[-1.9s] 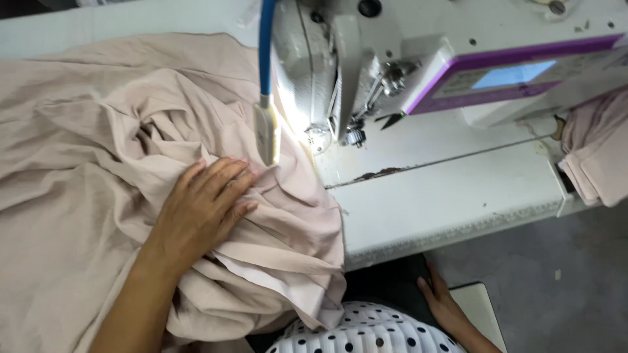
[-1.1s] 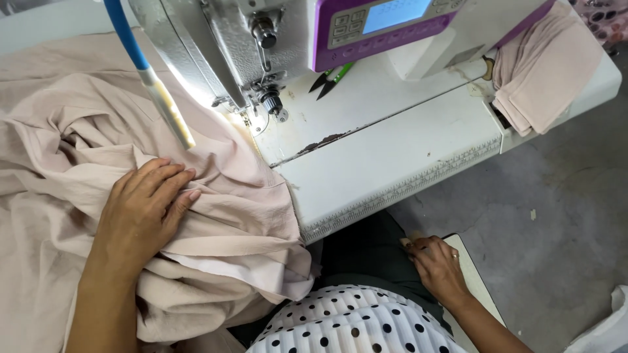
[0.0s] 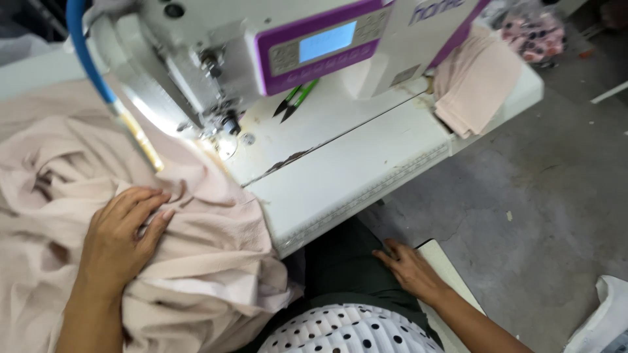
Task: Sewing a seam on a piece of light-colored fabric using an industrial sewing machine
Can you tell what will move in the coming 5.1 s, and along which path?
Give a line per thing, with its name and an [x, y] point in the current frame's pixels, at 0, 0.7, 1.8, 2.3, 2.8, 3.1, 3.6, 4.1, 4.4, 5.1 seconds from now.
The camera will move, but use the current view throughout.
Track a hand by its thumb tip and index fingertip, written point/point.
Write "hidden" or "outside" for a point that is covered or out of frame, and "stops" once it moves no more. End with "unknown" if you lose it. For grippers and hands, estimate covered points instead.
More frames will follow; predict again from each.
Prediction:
pale pink garment: [108, 226] [117, 197] [49, 282] [181, 241] [179, 248] [163, 243] [58, 279] [26, 311] [20, 300] [37, 283]
left hand: [168, 210]/[167, 196] [163, 216]/[163, 200] [170, 222]/[165, 207] [178, 200]/[180, 189] [152, 212]/[154, 196] [158, 212]/[159, 199] [160, 235]/[158, 220] [159, 244]/[155, 227] [158, 236]/[153, 222] [154, 226]/[155, 216]
right hand: [387, 262]/[375, 248] [387, 258]/[374, 241] [390, 249]/[376, 229] [392, 272]/[385, 261] [397, 274]/[392, 275] [398, 271]/[396, 255] [384, 262]/[383, 236] [388, 260]/[380, 241] [414, 281]/[401, 277] [394, 242]/[397, 251]

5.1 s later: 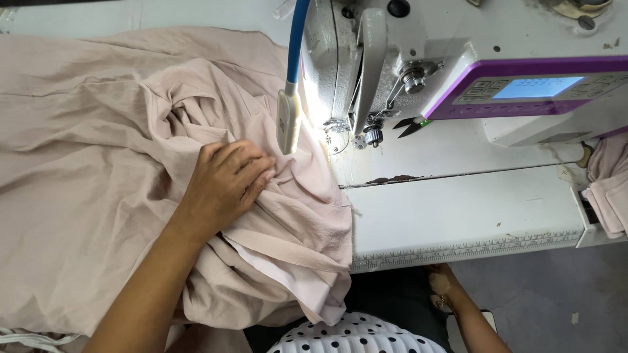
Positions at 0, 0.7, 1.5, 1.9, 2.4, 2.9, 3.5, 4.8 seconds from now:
pale pink garment: [167, 181] [173, 176] [177, 162] [187, 160] [191, 158] [191, 176] [186, 182] [199, 156]
left hand: [267, 172]/[272, 163] [298, 175]/[280, 176] [317, 137]/[309, 97] [315, 131]/[312, 121] [296, 167]/[309, 140] [251, 266]/[259, 232] [319, 261]/[322, 251] [317, 164]/[312, 165]
right hand: [433, 273]/[433, 284] [363, 265]/[360, 233] [335, 236]/[327, 218] [347, 228]/[340, 212] [358, 232]/[336, 219] [347, 254]/[344, 225] [329, 317]/[319, 262] [331, 224]/[330, 189]

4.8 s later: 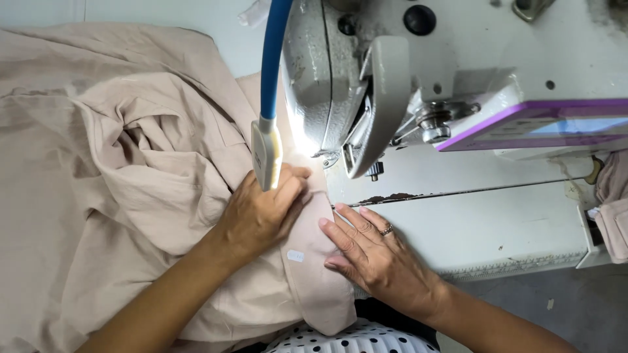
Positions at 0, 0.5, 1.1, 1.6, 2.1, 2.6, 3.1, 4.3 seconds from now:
pale pink garment: [157, 191] [166, 185] [166, 181] [163, 183] [164, 182] [165, 183] [167, 180] [158, 173]
small white sticker: [295, 256] [302, 243] [302, 246] [301, 248] [301, 249] [302, 249] [301, 242] [282, 219]
left hand: [306, 191]/[300, 191] [313, 179]/[296, 177] [311, 184]/[296, 179] [310, 184]/[306, 164] [308, 187]/[302, 162] [305, 184]/[301, 181] [300, 195]/[316, 179] [293, 177]/[300, 169]
right hand: [324, 261]/[322, 222] [330, 249]/[325, 220] [332, 216]/[324, 196] [330, 214]/[330, 187] [328, 215]/[329, 188] [335, 214]/[332, 189] [334, 212]/[331, 182] [324, 196]/[337, 181]

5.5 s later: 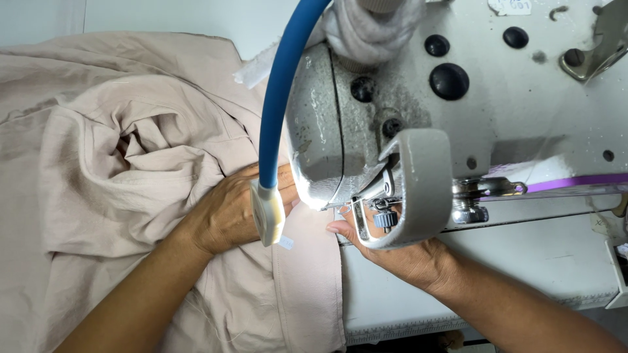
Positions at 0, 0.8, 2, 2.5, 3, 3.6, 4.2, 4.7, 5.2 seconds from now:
pale pink garment: [157, 201] [158, 193] [119, 239] [112, 254] [126, 257] [123, 249] [122, 257] [113, 265] [107, 265]
small white sticker: [285, 242] [284, 238] [288, 241] [284, 248] [284, 227] hidden hidden hidden hidden
left hand: [296, 197]/[292, 206] [293, 195]/[288, 204] [290, 267]/[286, 231] [339, 320]/[314, 291] [290, 271]/[283, 269] [276, 237]/[245, 236] [257, 226]/[250, 227] [285, 255]/[261, 228] [267, 268]/[261, 233]
right hand: [339, 228]/[354, 216] [338, 228]/[352, 213] [339, 279]/[341, 249] [340, 292]/[336, 249] [326, 294]/[310, 264] [301, 288]/[295, 258] [295, 261]/[286, 236] [291, 241]/[275, 227] [284, 243]/[284, 241]

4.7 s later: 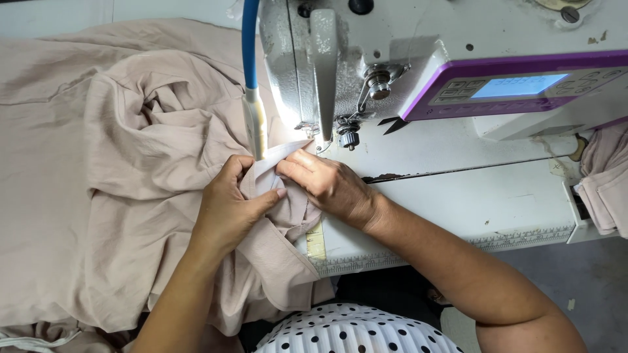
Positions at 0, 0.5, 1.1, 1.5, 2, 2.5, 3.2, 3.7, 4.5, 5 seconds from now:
pale pink garment: [152, 181] [147, 186] [145, 189] [146, 188] [148, 184] [143, 187] [152, 178] [143, 185] [147, 187] [139, 192]
small white sticker: hidden hidden [281, 187] [294, 196] [292, 190] [297, 196] outside hidden hidden hidden
left hand: [281, 188]/[262, 168] [268, 205]/[263, 178] [275, 195]/[275, 187] [288, 201]/[284, 192] [279, 180]/[274, 170] [264, 173]/[264, 166] [280, 199]/[277, 177] [286, 195]/[279, 178] [284, 193]/[279, 180] [284, 229]/[273, 201]
right hand: [285, 176]/[273, 166] [280, 177]/[281, 178] [294, 186]/[289, 182] [299, 192]/[296, 190] [299, 188]/[298, 186] [307, 193]/[302, 192] outside [525, 138]/[519, 128] [291, 195]/[285, 190] unknown

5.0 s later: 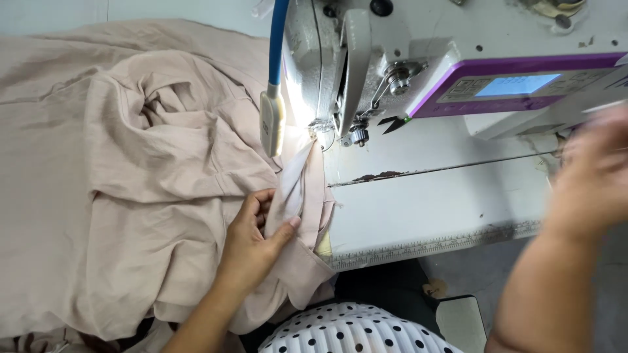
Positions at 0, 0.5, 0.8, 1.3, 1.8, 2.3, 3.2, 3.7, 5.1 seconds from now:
pale pink garment: [155, 181] [162, 171] [158, 175] [157, 170] [164, 164] [173, 176] [168, 175] [164, 169] [160, 163]
left hand: [296, 221]/[284, 194] [333, 252]/[319, 224] [297, 184]/[282, 161] [293, 181]/[282, 156] [284, 180]/[274, 155] [295, 226]/[281, 203] [266, 215]/[270, 184] [308, 209]/[299, 175] [305, 159]/[309, 153]

